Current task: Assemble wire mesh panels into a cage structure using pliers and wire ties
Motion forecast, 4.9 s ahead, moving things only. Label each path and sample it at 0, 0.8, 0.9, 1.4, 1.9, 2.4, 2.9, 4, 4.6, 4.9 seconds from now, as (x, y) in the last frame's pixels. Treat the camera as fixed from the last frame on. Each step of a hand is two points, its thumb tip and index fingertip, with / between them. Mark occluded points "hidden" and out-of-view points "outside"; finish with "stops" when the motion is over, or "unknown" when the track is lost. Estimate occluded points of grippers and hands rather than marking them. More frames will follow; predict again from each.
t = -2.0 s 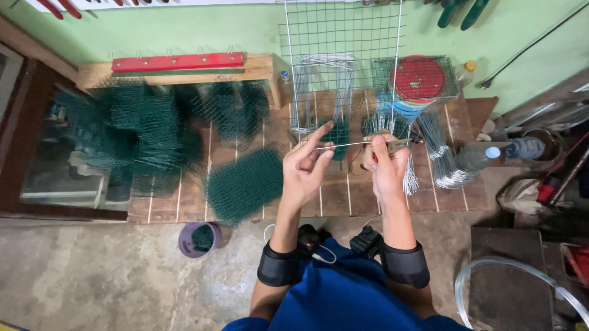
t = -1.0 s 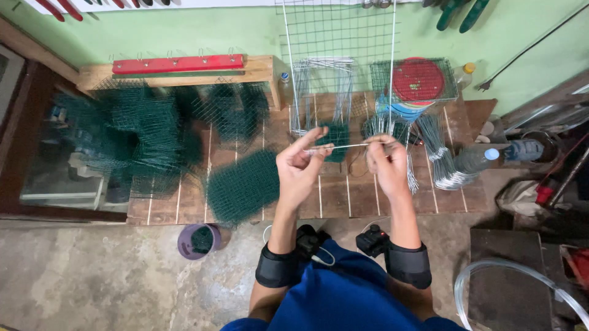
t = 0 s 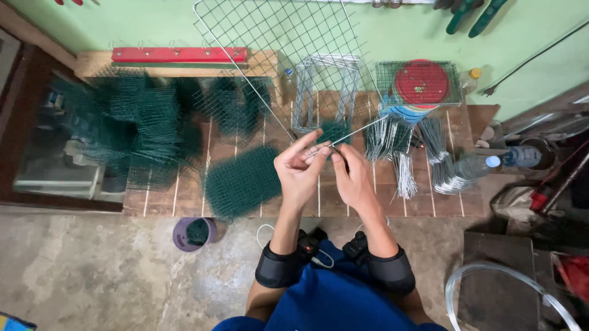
wire mesh panel with silver frame: (294, 63) (244, 59) (239, 59) (220, 65) (236, 69) (269, 81) (269, 81) (247, 75) (247, 84) (261, 90)
red-handled pliers: (336, 152) (291, 152) (283, 153) (266, 154) (273, 156) (293, 151) (291, 159) (305, 171) (316, 166) (308, 170)
left hand: (324, 151)/(316, 132) (281, 154)/(275, 138) (273, 155)/(268, 139) (254, 155)/(251, 144) (257, 156)/(255, 143) (261, 166)/(260, 141) (259, 169)/(260, 147) (251, 162)/(248, 139) (243, 168)/(239, 147) (235, 169)/(231, 145)
right hand: (334, 154)/(333, 146) (290, 154)/(290, 150) (282, 155)/(284, 154) (263, 156)/(262, 153) (269, 157)/(271, 155) (283, 163)/(288, 147) (278, 167)/(288, 153) (292, 172)/(301, 157) (305, 159)/(301, 154) (305, 160)/(299, 161)

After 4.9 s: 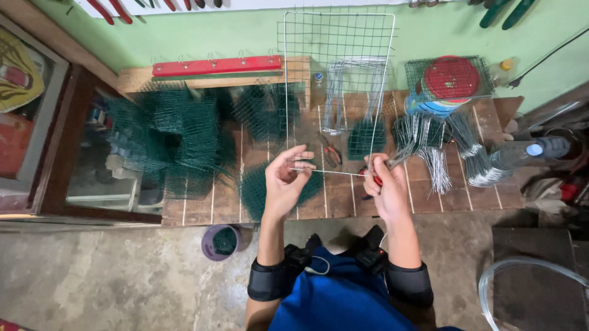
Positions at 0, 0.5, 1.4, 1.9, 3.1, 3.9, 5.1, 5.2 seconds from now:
wire mesh panel with silver frame: (336, 92) (343, 105) (301, 90) (296, 91) (316, 89) (364, 63) (418, 94) (424, 85)
red-handled pliers: (381, 169) (378, 179) (382, 175) (383, 125) (374, 138) (376, 133) stops
left hand: (310, 170)/(306, 146) (309, 171)/(293, 135) (285, 151)/(271, 136) (284, 153)/(268, 138) (298, 146)/(285, 131) (327, 140)/(314, 121) (357, 132)/(342, 102) (355, 131)/(337, 102)
right hand: (379, 159)/(371, 161) (376, 171)/(373, 167) (372, 178)/(378, 164) (377, 136)/(383, 122) (385, 117)/(378, 132) (394, 134)/(384, 123) (442, 125)/(441, 113) (444, 119)/(447, 109)

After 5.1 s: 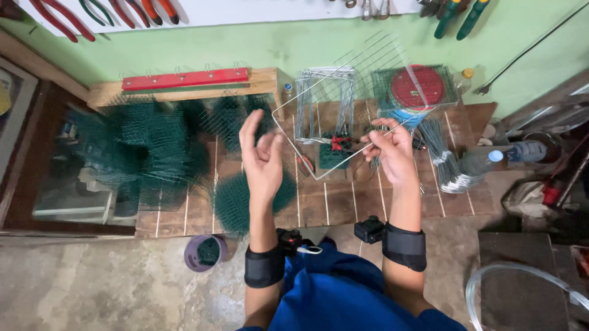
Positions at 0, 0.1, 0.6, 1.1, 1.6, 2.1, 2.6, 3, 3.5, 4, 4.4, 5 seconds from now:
wire mesh panel with silver frame: (352, 106) (356, 97) (368, 99) (368, 95) (374, 94) (374, 97) (374, 96) (366, 99) (369, 107) (368, 99) (361, 103) (362, 97)
left hand: (286, 142)/(268, 114) (285, 141)/(265, 114) (317, 157)/(307, 133) (315, 146)/(307, 136) (308, 145)/(304, 134) (306, 145)/(304, 137) (314, 150)/(310, 135) (317, 152)/(307, 137) (316, 148)/(308, 143) (312, 151)/(304, 143) (306, 151)/(295, 153) (313, 149)/(303, 135)
right hand: (374, 134)/(374, 123) (376, 128)/(380, 119) (380, 128)/(386, 120) (375, 130)/(385, 121) (372, 130)/(384, 120) (372, 132)/(384, 123) (379, 130)/(388, 122) (376, 131)/(383, 122) (377, 134)/(386, 129) (373, 134)/(382, 127) (364, 136)/(372, 129) (369, 131)/(376, 124)

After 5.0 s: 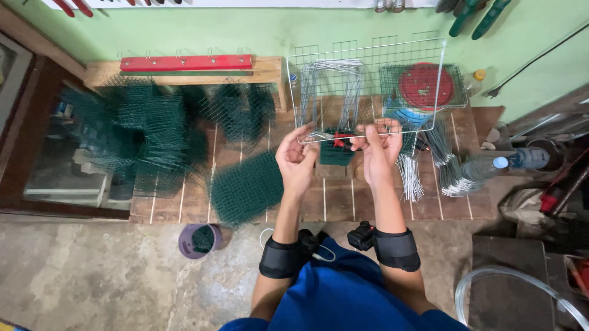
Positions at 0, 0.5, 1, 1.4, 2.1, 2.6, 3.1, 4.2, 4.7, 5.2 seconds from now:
left hand: (313, 144)/(304, 129) (317, 145)/(301, 119) (322, 146)/(303, 118) (314, 138)/(297, 119) (312, 144)/(301, 121) (329, 150)/(315, 120) (326, 145)/(310, 126) (322, 147)/(310, 126) (333, 149)/(319, 125) (328, 145)/(310, 126)
right hand: (372, 128)/(379, 120) (371, 125)/(376, 118) (371, 126)/(377, 119) (364, 130)/(371, 122) (368, 135)/(376, 129) (380, 131)/(387, 124) (372, 135)/(381, 127) (369, 138)/(377, 129) (368, 135)/(377, 126) (360, 140)/(369, 131)

